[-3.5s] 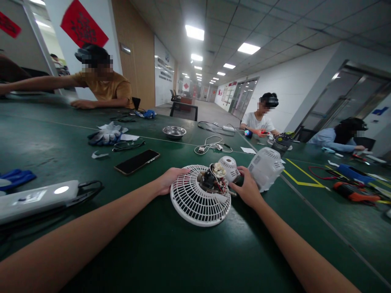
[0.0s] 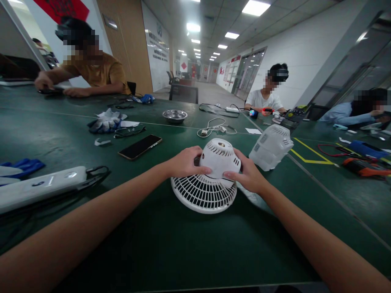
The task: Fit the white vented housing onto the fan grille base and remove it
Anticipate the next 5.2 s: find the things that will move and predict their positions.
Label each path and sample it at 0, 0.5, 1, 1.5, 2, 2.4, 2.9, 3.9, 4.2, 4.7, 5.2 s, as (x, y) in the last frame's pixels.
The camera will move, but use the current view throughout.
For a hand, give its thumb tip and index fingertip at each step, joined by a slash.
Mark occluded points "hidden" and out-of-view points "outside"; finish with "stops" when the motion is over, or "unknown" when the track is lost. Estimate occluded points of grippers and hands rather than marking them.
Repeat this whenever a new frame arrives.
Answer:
white fan grille base with motor: (204, 185) (203, 184) (206, 173) (205, 177) (204, 175) (204, 175) (204, 175) (208, 170) stops
left hand: (211, 172)/(210, 158) (210, 173)/(210, 157) (206, 162)/(209, 139) (213, 187)/(211, 136) (212, 184)/(212, 137) (212, 184)/(213, 137) (208, 189)/(208, 138) (195, 152)/(195, 145) stops
right hand: (223, 174)/(224, 147) (221, 175)/(224, 147) (216, 170)/(229, 138) (222, 183)/(224, 148) (224, 183)/(221, 149) (222, 183)/(221, 150) (221, 185)/(222, 150) (221, 176)/(228, 143) stops

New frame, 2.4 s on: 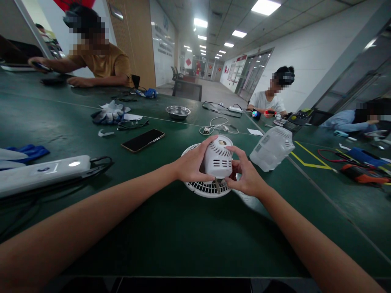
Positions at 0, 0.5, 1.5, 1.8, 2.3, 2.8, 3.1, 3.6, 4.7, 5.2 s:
left hand: (214, 180)/(218, 135) (210, 185)/(213, 135) (199, 149)/(199, 142) stops
right hand: (224, 180)/(225, 148) (223, 182)/(226, 148) (223, 173)/(232, 142) (223, 173)/(232, 142) (222, 173)/(232, 142) (223, 173)/(232, 142) (223, 173)/(232, 142) (223, 173)/(232, 142) (223, 172)/(232, 141) (215, 176)/(232, 140)

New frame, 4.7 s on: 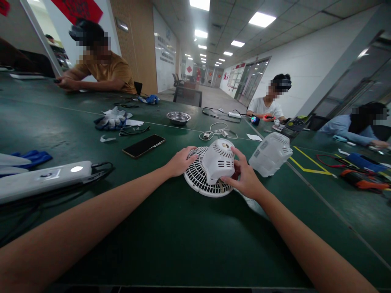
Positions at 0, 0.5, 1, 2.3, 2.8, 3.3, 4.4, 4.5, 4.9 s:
white fan grille base with motor: (209, 172) (207, 170) (215, 164) (221, 156) (218, 160) (216, 160) stops
white vented housing: (219, 160) (218, 159) (227, 151) (239, 146) (243, 151) (247, 155) (251, 162) stops
stack of white vented housings: (271, 155) (271, 155) (271, 155) (271, 155) (271, 155) (271, 155) (281, 136) (276, 137) (266, 141)
left hand: (198, 154)/(197, 147) (197, 154)/(196, 148) (197, 154)/(196, 149) (194, 148)/(194, 137) (201, 158)/(200, 158) (199, 159)/(198, 160) stops
right hand: (222, 177)/(230, 147) (214, 180)/(230, 146) (229, 167)/(241, 143) (240, 156)/(240, 148) unknown

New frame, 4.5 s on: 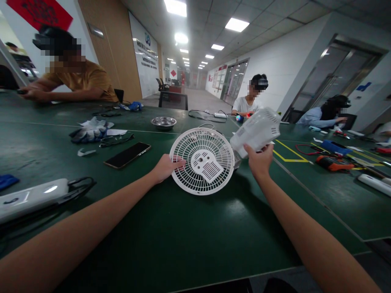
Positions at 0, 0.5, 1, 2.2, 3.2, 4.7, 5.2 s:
white fan grille base with motor: (202, 161) (200, 160) (202, 160) (203, 160) (202, 161) (194, 172) (195, 172)
stack of white vented housings: (255, 133) (247, 137) (258, 143) (254, 148) stops
left hand: (186, 162)/(185, 162) (185, 162)/(185, 163) (187, 162)/(186, 162) (186, 161)/(185, 162) (186, 161)/(185, 162) (181, 154)/(184, 157) (183, 155)/(184, 155)
right hand: (245, 145)/(259, 142) (239, 149)/(253, 144) (256, 146)/(273, 141) (224, 159)/(233, 152) (216, 160)/(210, 165) (216, 164)/(218, 157) (223, 159)/(230, 149)

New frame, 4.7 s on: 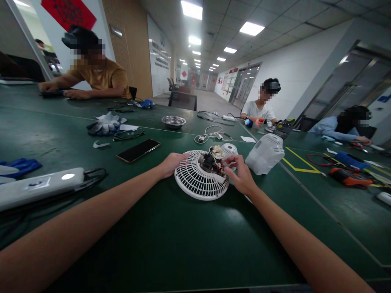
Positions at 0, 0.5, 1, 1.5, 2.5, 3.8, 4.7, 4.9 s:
white fan grille base with motor: (202, 173) (203, 174) (202, 174) (202, 176) (200, 185) (203, 179) stops
white vented housing with gray label: (229, 152) (230, 155) (220, 154) (215, 161) (214, 166) (210, 165) stops
left hand: (190, 155)/(192, 158) (192, 155)/(193, 156) (192, 156)/(192, 153) (200, 169)/(204, 153) (206, 177)/(203, 166) (201, 167)/(208, 147) (204, 185)/(210, 149) (203, 186)/(208, 147)
right hand: (225, 168)/(227, 161) (231, 163)/(239, 154) (225, 165)/(234, 148) (220, 173)/(226, 150) (216, 179)/(221, 152) (214, 183)/(222, 151) (216, 185)/(219, 155) (213, 189)/(219, 153)

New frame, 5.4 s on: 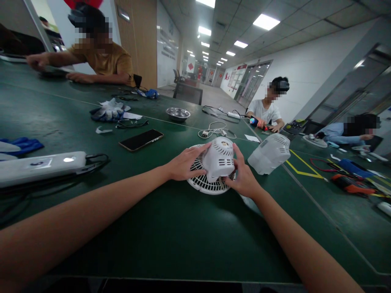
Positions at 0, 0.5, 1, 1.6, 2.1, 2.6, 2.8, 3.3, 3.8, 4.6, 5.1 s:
white fan grille base with motor: (210, 170) (208, 167) (210, 159) stops
white vented housing with gray label: (219, 159) (221, 156) (232, 147) (224, 157) (248, 156) (251, 161) (251, 161) (251, 161) (251, 161) hidden hidden
stack of white vented housings: (269, 154) (269, 154) (269, 154) (269, 154) (269, 154) (273, 152) (271, 151) (277, 138) (270, 144) (274, 149) (275, 149)
left hand: (206, 173)/(211, 143) (194, 150)/(193, 143) (186, 139)/(191, 134) (198, 153)/(196, 152) stops
right hand: (224, 177)/(233, 144) (229, 171)/(235, 145) (229, 164)/(242, 144) (229, 160)/(227, 156) (243, 163)/(251, 150) (265, 158)/(286, 151) (259, 159)/(276, 156) (262, 148)/(281, 146) (260, 151)/(276, 149) (276, 150)/(292, 144) (275, 151)/(296, 145)

